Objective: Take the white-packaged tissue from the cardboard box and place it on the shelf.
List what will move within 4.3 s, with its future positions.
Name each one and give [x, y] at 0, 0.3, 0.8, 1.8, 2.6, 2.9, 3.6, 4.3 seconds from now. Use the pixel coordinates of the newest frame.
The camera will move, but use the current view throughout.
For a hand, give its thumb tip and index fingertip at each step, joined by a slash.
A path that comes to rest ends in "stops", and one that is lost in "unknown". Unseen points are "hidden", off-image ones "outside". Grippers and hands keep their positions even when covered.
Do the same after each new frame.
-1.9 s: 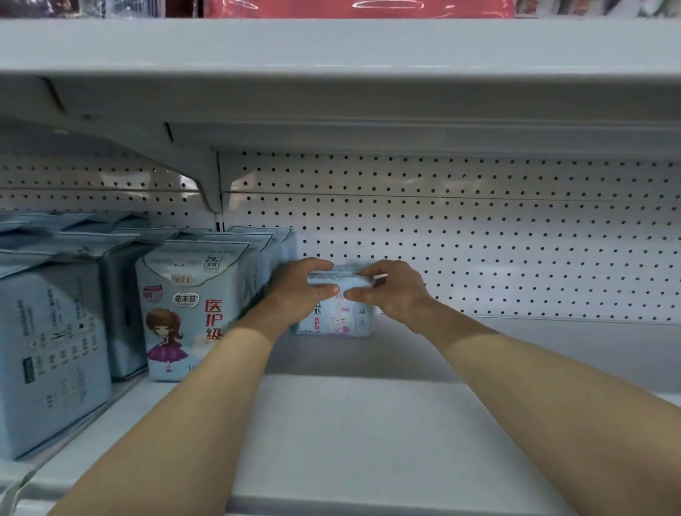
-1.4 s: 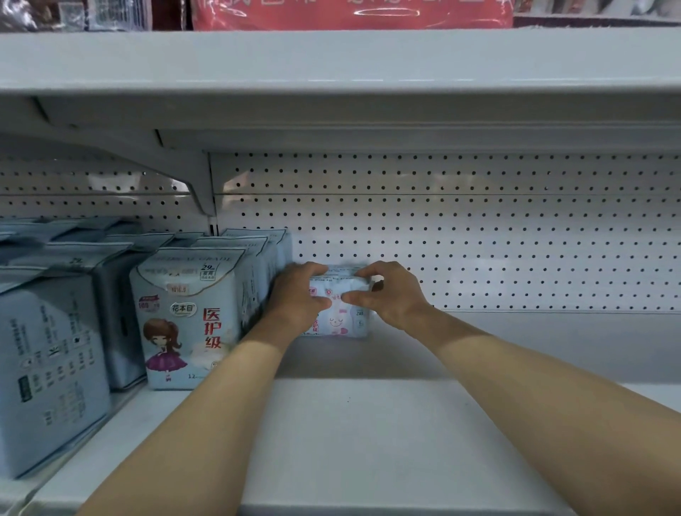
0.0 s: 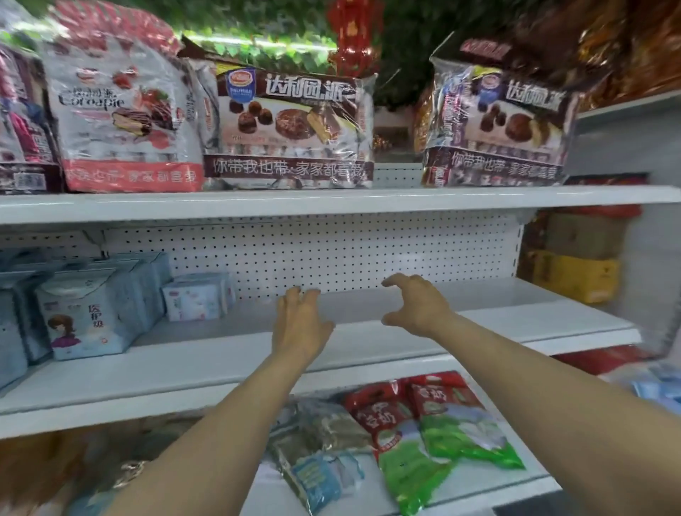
left hand: [330, 317]/[314, 287] [401, 356]/[380, 315] [562, 396]/[524, 358] outside outside outside outside outside
right hand: [383, 318]/[384, 281] [470, 366]/[472, 317] [638, 404]/[645, 369] outside outside outside outside outside

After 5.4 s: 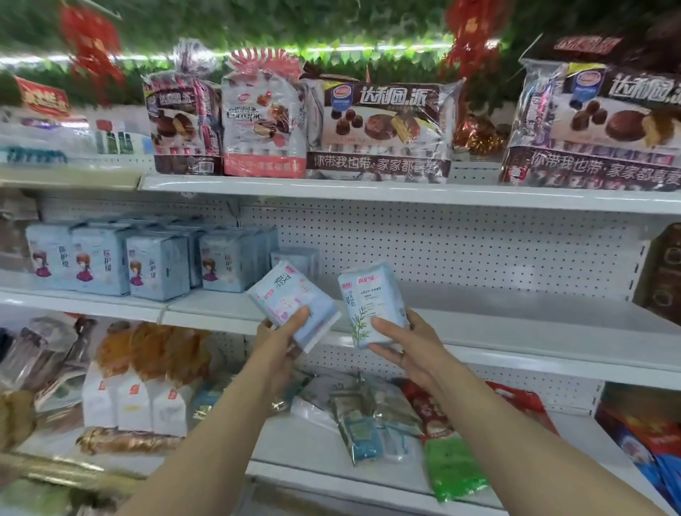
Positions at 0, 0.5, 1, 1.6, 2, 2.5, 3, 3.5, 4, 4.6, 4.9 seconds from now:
pale blue-white tissue pack: [294, 304] [281, 276] [261, 268] [263, 271] [263, 275] [258, 289] [263, 287] [279, 277] [279, 273] [264, 263] [264, 263]
pale tissue pack with leaf print: [372, 304] [357, 273] [319, 272] [318, 267] [321, 266] [313, 265] [311, 266] [318, 268] [310, 269] [293, 260] [289, 245]
left hand: [308, 311]/[296, 309] [282, 272]/[280, 279] [264, 265]/[254, 262] [262, 267]/[254, 270] [268, 276]/[256, 278] [256, 299]/[247, 273] [263, 297]/[276, 271] [273, 287]/[286, 259] [273, 284]/[282, 257] [281, 243]/[278, 236] [275, 229]/[271, 235]
right hand: [372, 324]/[382, 310] [355, 289]/[366, 276] [334, 270]/[350, 270] [321, 275]/[349, 269] [332, 274]/[348, 275] [323, 270]/[342, 275] [325, 270]/[340, 271] [339, 272]/[346, 266] [331, 273]/[341, 267] [313, 265]/[330, 255] [315, 249]/[333, 241]

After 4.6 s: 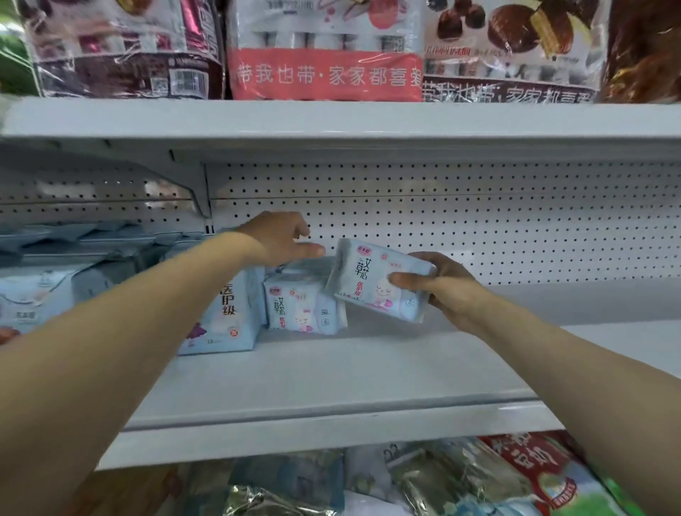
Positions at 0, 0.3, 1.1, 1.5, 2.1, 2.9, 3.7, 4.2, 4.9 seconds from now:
pale tissue pack with leaf print: [381, 280] [383, 252] [321, 318] [303, 321] [310, 321] [305, 322] stops
left hand: [327, 250]/[309, 239] [324, 225]/[301, 239] [322, 249]/[293, 265] [325, 261]/[291, 270] [342, 253]/[305, 280] [313, 317]/[305, 278] outside outside outside
right hand: [391, 282]/[402, 262] [396, 255]/[407, 239] [335, 322]/[346, 289] [314, 323]/[329, 289] [327, 325]/[338, 289] [321, 321]/[339, 280] outside outside outside

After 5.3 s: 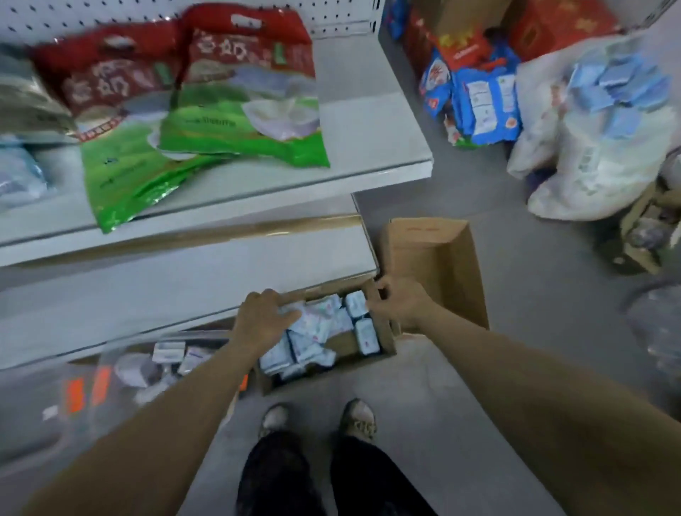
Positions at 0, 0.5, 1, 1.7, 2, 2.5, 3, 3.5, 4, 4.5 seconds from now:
pale blue-white tissue pack: [264, 326] [264, 326] [263, 324] [265, 332] [246, 313] [73, 280] hidden hidden hidden hidden
pale blue-white tissue pack: [311, 323] [311, 323] [317, 325] [322, 334] [322, 307] [268, 207] outside hidden hidden hidden
left hand: [300, 311]/[278, 303] [274, 326]/[266, 347] [263, 317]/[248, 338] [266, 328]/[253, 336] [246, 317]/[238, 316] [28, 307]/[20, 284] unknown
right hand: [367, 300]/[378, 301] [319, 319]/[331, 315] [311, 323]/[329, 312] [308, 329]/[316, 332] [301, 319]/[307, 320] [217, 299]/[227, 268] unknown

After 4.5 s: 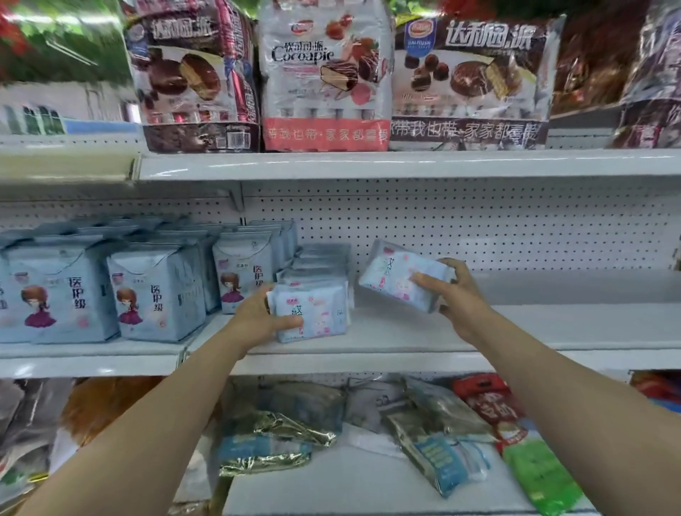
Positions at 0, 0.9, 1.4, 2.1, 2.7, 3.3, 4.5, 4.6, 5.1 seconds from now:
pale blue-white tissue pack: [310, 311] [318, 307] [322, 307] [329, 306] stops
pale blue-white tissue pack: [405, 276] [405, 278] [406, 275] [403, 261] [375, 266] [374, 267] [358, 260] stops
left hand: [303, 326]/[291, 299] [306, 320]/[286, 293] [339, 281]/[312, 247] [399, 251]/[386, 236] [376, 258]/[364, 244] [374, 261]/[364, 248] [419, 276]/[413, 244] [444, 288]/[436, 251] outside
right hand: [410, 278]/[431, 266] [407, 281]/[417, 269] [414, 277]/[425, 262] [422, 259]/[426, 245] [396, 263]/[400, 246] [391, 264]/[399, 250] [460, 277]/[468, 243] [495, 285]/[502, 248] outside

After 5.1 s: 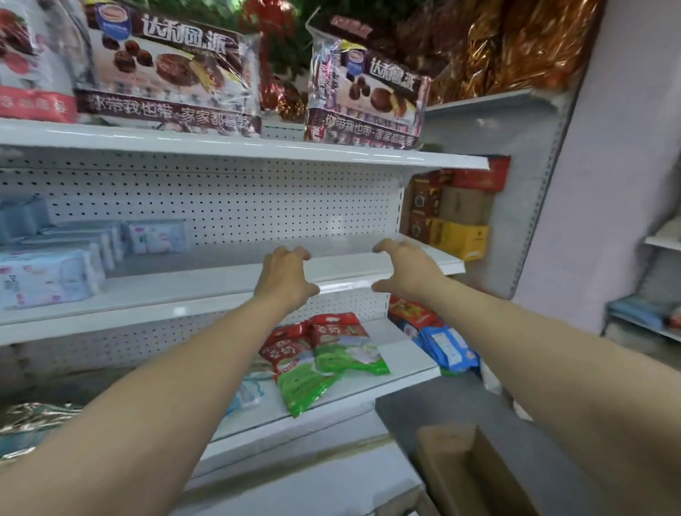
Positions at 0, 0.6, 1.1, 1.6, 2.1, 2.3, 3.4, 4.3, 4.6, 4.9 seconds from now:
pale blue-white tissue pack: hidden outside outside outside outside outside outside [354, 382] [368, 343] [341, 327]
pale blue-white tissue pack: hidden outside outside outside outside outside [403, 513] [414, 363] [414, 316] [392, 299]
left hand: [318, 288]/[306, 253] [409, 356]/[397, 334] [393, 448]/[379, 443] outside outside outside [361, 515]/outside [383, 389]/[359, 387] [403, 331]/[359, 347] [351, 313]/[335, 326]
right hand: [373, 288]/[377, 250] [452, 350]/[458, 325] [434, 428]/[438, 423] outside outside outside outside [420, 367]/[414, 374] [419, 319]/[415, 324] [399, 301]/[389, 310]

